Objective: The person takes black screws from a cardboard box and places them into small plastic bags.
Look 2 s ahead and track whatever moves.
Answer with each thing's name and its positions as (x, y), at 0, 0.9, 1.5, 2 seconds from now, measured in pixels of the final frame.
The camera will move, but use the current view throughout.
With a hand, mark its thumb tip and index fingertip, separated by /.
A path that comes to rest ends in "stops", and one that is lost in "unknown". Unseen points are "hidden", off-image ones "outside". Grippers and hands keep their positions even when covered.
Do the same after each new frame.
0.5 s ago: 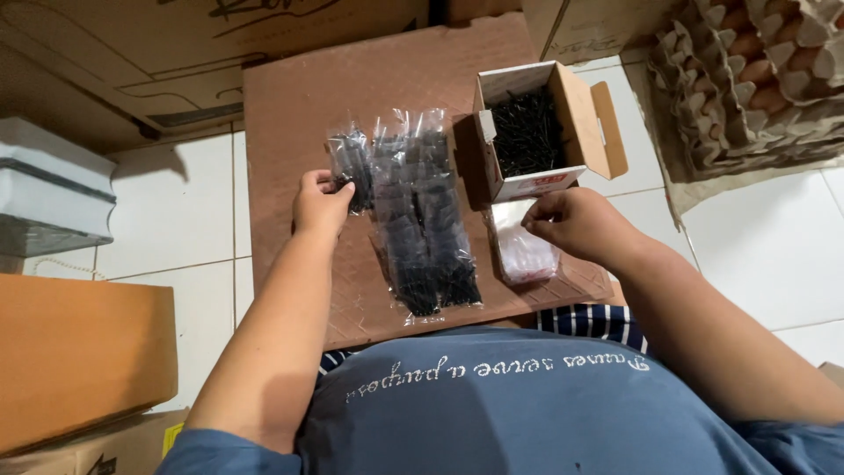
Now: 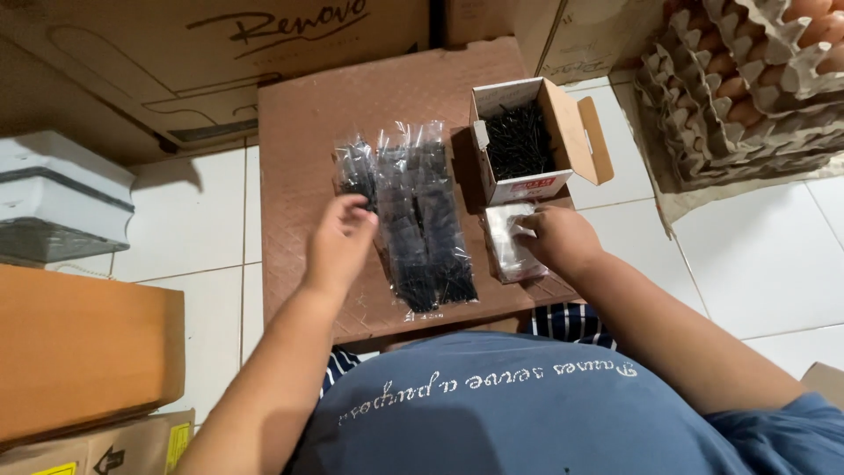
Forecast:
small empty clear plastic bag: (514, 241) (468, 251) (451, 275) (445, 284)
left hand: (375, 223)/(367, 205) (465, 265)/(458, 240) (461, 276)/(465, 256) (448, 262)/(445, 265)
right hand: (523, 237)/(521, 227) (482, 246)/(480, 240) (467, 261)/(465, 249) (465, 270)/(462, 256)

